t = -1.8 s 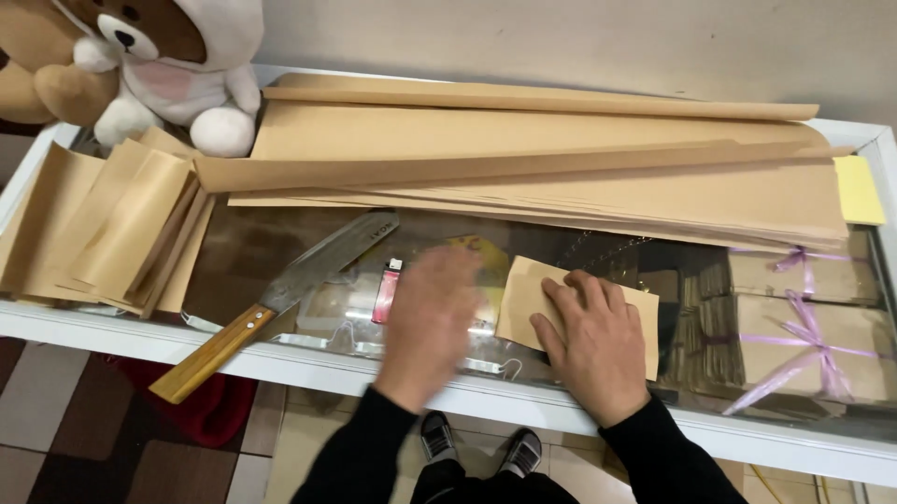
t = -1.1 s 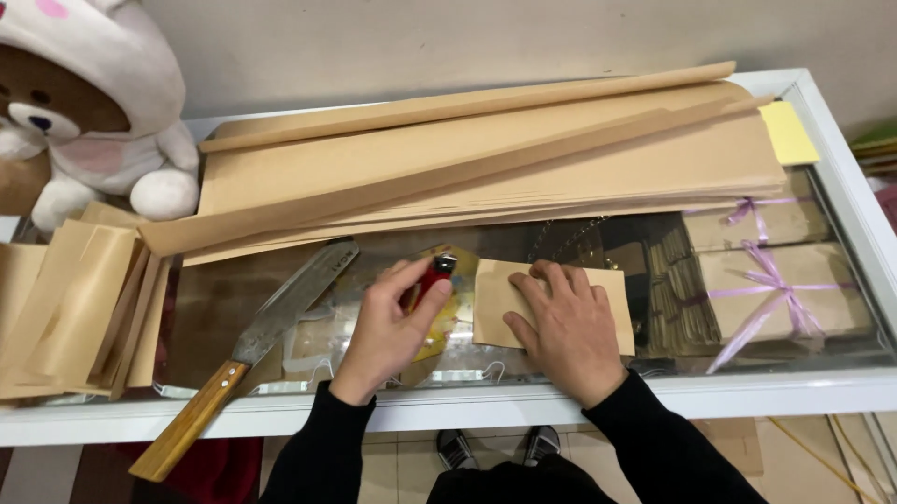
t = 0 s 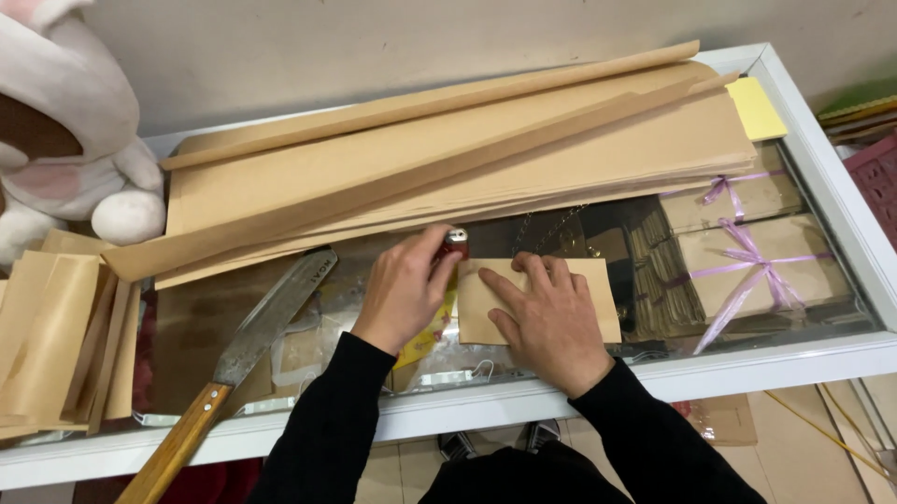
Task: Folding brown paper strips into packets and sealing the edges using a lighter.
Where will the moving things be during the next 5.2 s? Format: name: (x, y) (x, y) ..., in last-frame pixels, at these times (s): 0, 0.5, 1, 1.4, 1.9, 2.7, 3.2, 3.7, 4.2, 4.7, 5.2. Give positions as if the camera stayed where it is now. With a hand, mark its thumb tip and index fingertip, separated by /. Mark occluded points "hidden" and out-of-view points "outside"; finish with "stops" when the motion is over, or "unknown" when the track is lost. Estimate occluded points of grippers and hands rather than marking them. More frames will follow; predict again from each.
red lighter: (451, 248) (452, 337) (456, 271) (457, 264) (388, 336) (376, 338) stops
small folded brown paper: (538, 301) (539, 303) (538, 302) (539, 303) (532, 307) (539, 290) (531, 353) (535, 360) (471, 335) (481, 364) (525, 322)
left hand: (461, 262)/(459, 241) (454, 352)/(463, 334) (461, 289)/(460, 276) (461, 279)/(458, 264) (397, 353)/(387, 314) (440, 375)/(433, 337) (458, 333)/(467, 316) (480, 353)/(478, 328) (486, 379)/(417, 318) (449, 359)/(425, 413) (246, 395)/(182, 366)
right hand: (494, 313)/(485, 278) (497, 315)/(487, 279) (477, 330)/(485, 279) (477, 329)/(484, 277) (515, 309)/(512, 276) (573, 294)/(583, 283) (544, 477)/(540, 420) (557, 373)/(537, 345) (496, 363)/(491, 341) (507, 357)/(489, 358) (546, 327)/(527, 333)

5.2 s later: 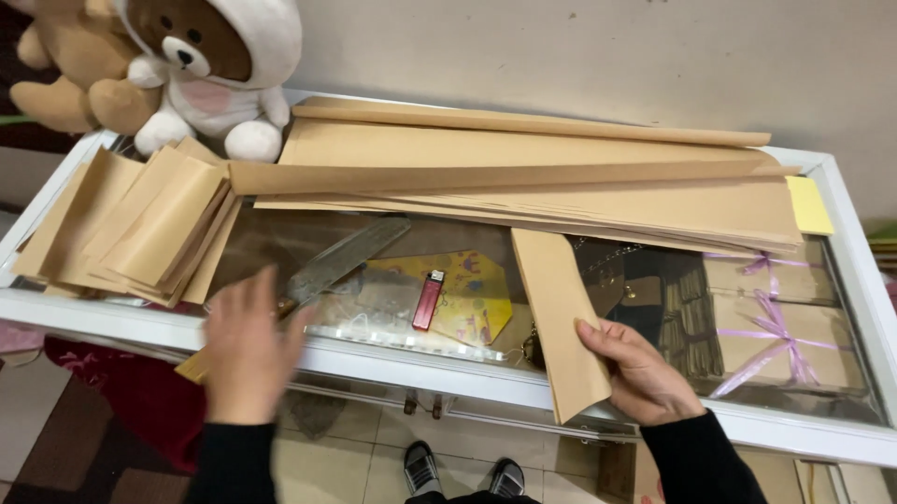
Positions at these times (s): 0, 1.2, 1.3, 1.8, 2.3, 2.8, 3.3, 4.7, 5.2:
large knife with wooden handle: (306, 286) (386, 321) (387, 322) (385, 325) (465, 306) (464, 305) (465, 307) (474, 316) (480, 318)
small folded brown paper: (563, 322) (594, 311) (592, 312) (586, 316) (553, 332) (560, 337) (557, 342) (550, 348) (558, 358)
left hand: (314, 308)/(270, 268) (370, 357)/(355, 322) (370, 358)/(355, 324) (367, 359)/(351, 326) (444, 340)/(427, 304) (443, 339)/(425, 301) (446, 341)/(427, 303) (457, 347)/(439, 307) (463, 349)/(441, 311)
right hand: (582, 330)/(561, 334) (615, 320)/(605, 324) (613, 322)/(608, 326) (608, 326)/(593, 324) (571, 355)/(554, 341) (574, 360)/(559, 353) (573, 359)/(560, 356) (560, 325)/(547, 341) (561, 327)/(551, 339)

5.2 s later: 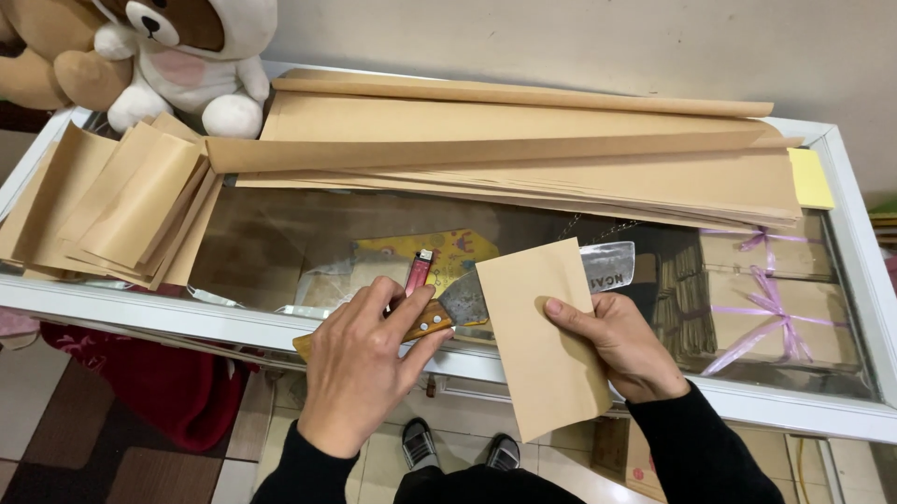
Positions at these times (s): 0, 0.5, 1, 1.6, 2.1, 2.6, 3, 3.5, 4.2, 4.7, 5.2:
large knife with wooden handle: (464, 300) (456, 311) (411, 326) (464, 312) (449, 316) (419, 324) (442, 313) (288, 291) (326, 269) stops
small folded brown paper: (544, 339) (543, 346) (573, 344) (545, 352) (534, 352) (557, 351) (541, 359) (550, 336) (508, 308) (519, 269) (454, 303)
left hand: (444, 331)/(422, 293) (436, 340)/(416, 298) (390, 361)/(371, 316) (447, 343)/(426, 297) (436, 347)/(416, 298) (400, 361)/(379, 308) (425, 348)/(406, 295) (282, 329)/(251, 290) (476, 328)/(478, 304) (518, 334)/(508, 300) (416, 319)/(408, 283)
right hand: (547, 307)/(537, 320) (548, 317)/(538, 329) (578, 313)/(567, 321) (548, 321)/(538, 337) (536, 323)/(529, 339) (560, 318)/(559, 333) (537, 329)/(533, 344) (561, 305)/(551, 311) (541, 289)/(526, 294) (572, 281)/(506, 260) (503, 313)/(518, 257)

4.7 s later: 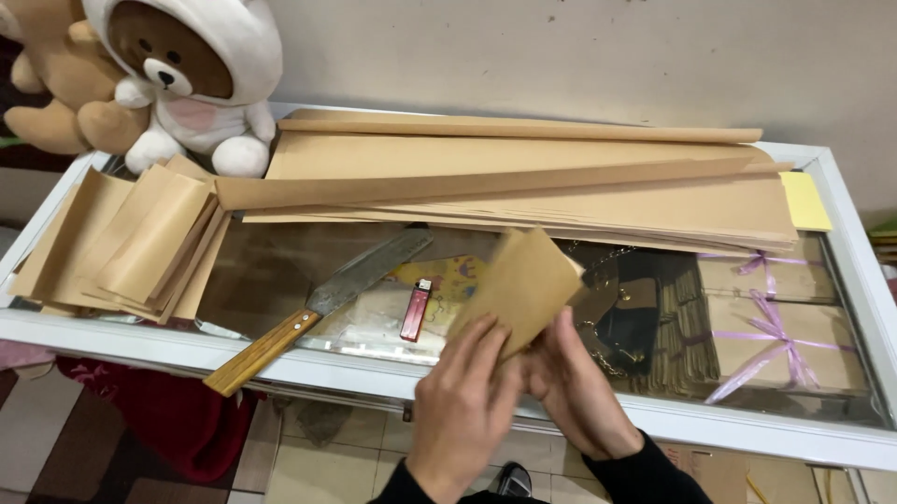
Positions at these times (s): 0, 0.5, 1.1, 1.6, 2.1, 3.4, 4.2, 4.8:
small folded brown paper: (516, 297) (451, 332) (211, 279) (105, 222) (224, 227) stops
long brown paper strip: (495, 183) (495, 183) (495, 183) (495, 183) (477, 183) (542, 297) (423, 261) (578, 318)
left hand: (515, 363)/(505, 329) (416, 349)/(408, 312) (147, 320)/(150, 305) (124, 235)/(102, 214) (508, 201)/(513, 158) (467, 322)/(451, 310) (293, 245)/(305, 281) (588, 350)/(610, 300)
right hand: (566, 309)/(502, 288) (501, 342)/(515, 285) (441, 325)/(431, 323) (486, 315)/(474, 315) (575, 324)/(560, 321) (794, 310)/(762, 321) (721, 300)/(712, 308) (696, 326)/(674, 339)

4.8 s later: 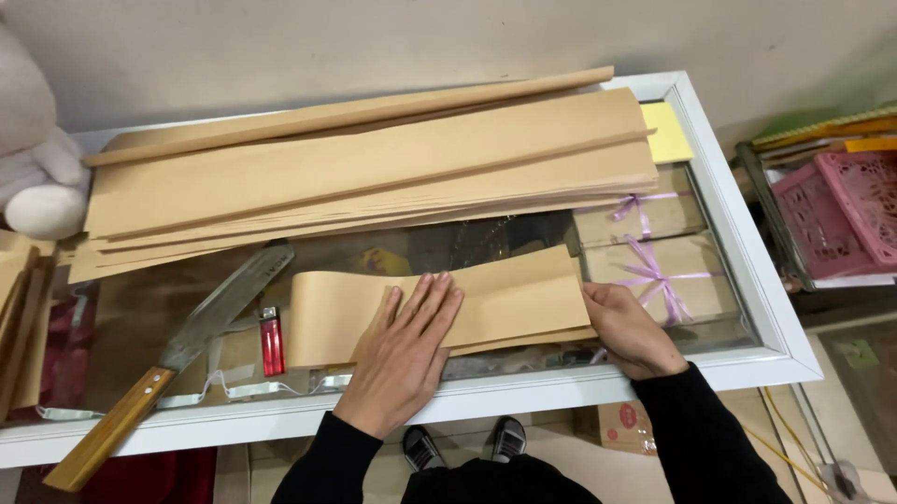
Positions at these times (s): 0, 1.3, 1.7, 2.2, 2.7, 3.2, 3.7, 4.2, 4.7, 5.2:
red lighter: (272, 342) (272, 342) (272, 342) (272, 342) (272, 342) (272, 342) (272, 342) (247, 351) (316, 328) (338, 312)
long brown paper strip: (448, 308) (437, 322) (483, 306) (513, 301) (508, 304) (504, 301) (508, 298) stops
left hand: (450, 346)/(460, 290) (477, 355)/(471, 313) (485, 342)/(482, 299) (414, 346)/(419, 303) (395, 355)/(400, 309) (393, 352)/(400, 313) (283, 346)/(277, 318) (259, 355)/(210, 323) (327, 344)/(321, 319) (338, 325)/(342, 311)
right hand: (559, 293)/(543, 309) (562, 295)/(562, 307) (596, 282)/(603, 294) (630, 271)/(638, 285) (625, 270)/(640, 293) (395, 341)/(394, 303) (385, 337)/(400, 307) (380, 346)/(401, 308) (379, 348)/(377, 302) (381, 346)/(375, 305)

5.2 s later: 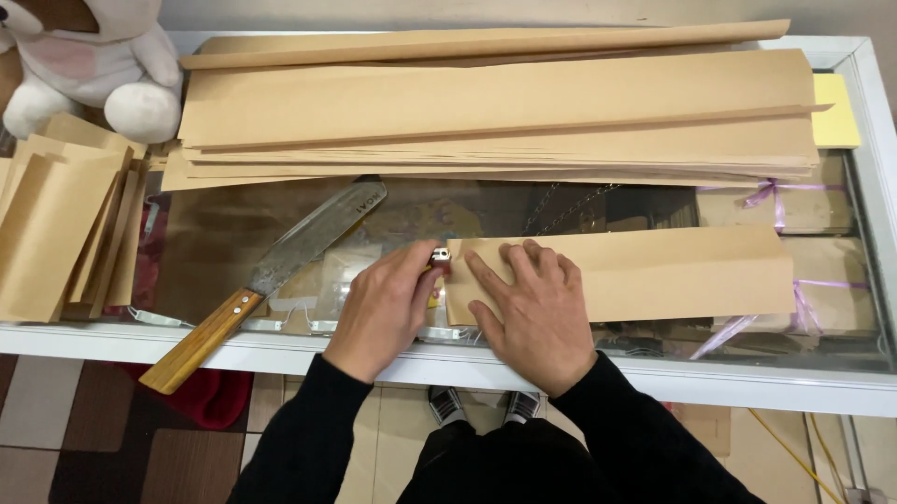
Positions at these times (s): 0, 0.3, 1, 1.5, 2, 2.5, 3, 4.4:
red lighter: (439, 262) (434, 217) (441, 324) (440, 253) (445, 270) (388, 295) (396, 291) (396, 291)
long brown paper strip: (619, 276) (617, 275) (618, 278) (619, 277) (620, 278) (623, 282) (638, 297) (626, 302)
left hand: (440, 276)/(446, 262) (434, 231)/(441, 215) (438, 336)/(443, 326) (443, 268)/(445, 250) (447, 286)/(450, 272) (390, 299)/(377, 257) (499, 316)/(491, 304) (497, 273)/(492, 239)
right hand: (476, 304)/(471, 260) (476, 304)/(472, 259) (471, 304)/(473, 252) (462, 317)/(471, 258) (462, 319)/(472, 258) (491, 332)/(497, 258) (563, 319)/(563, 273) (568, 317)/(608, 228)

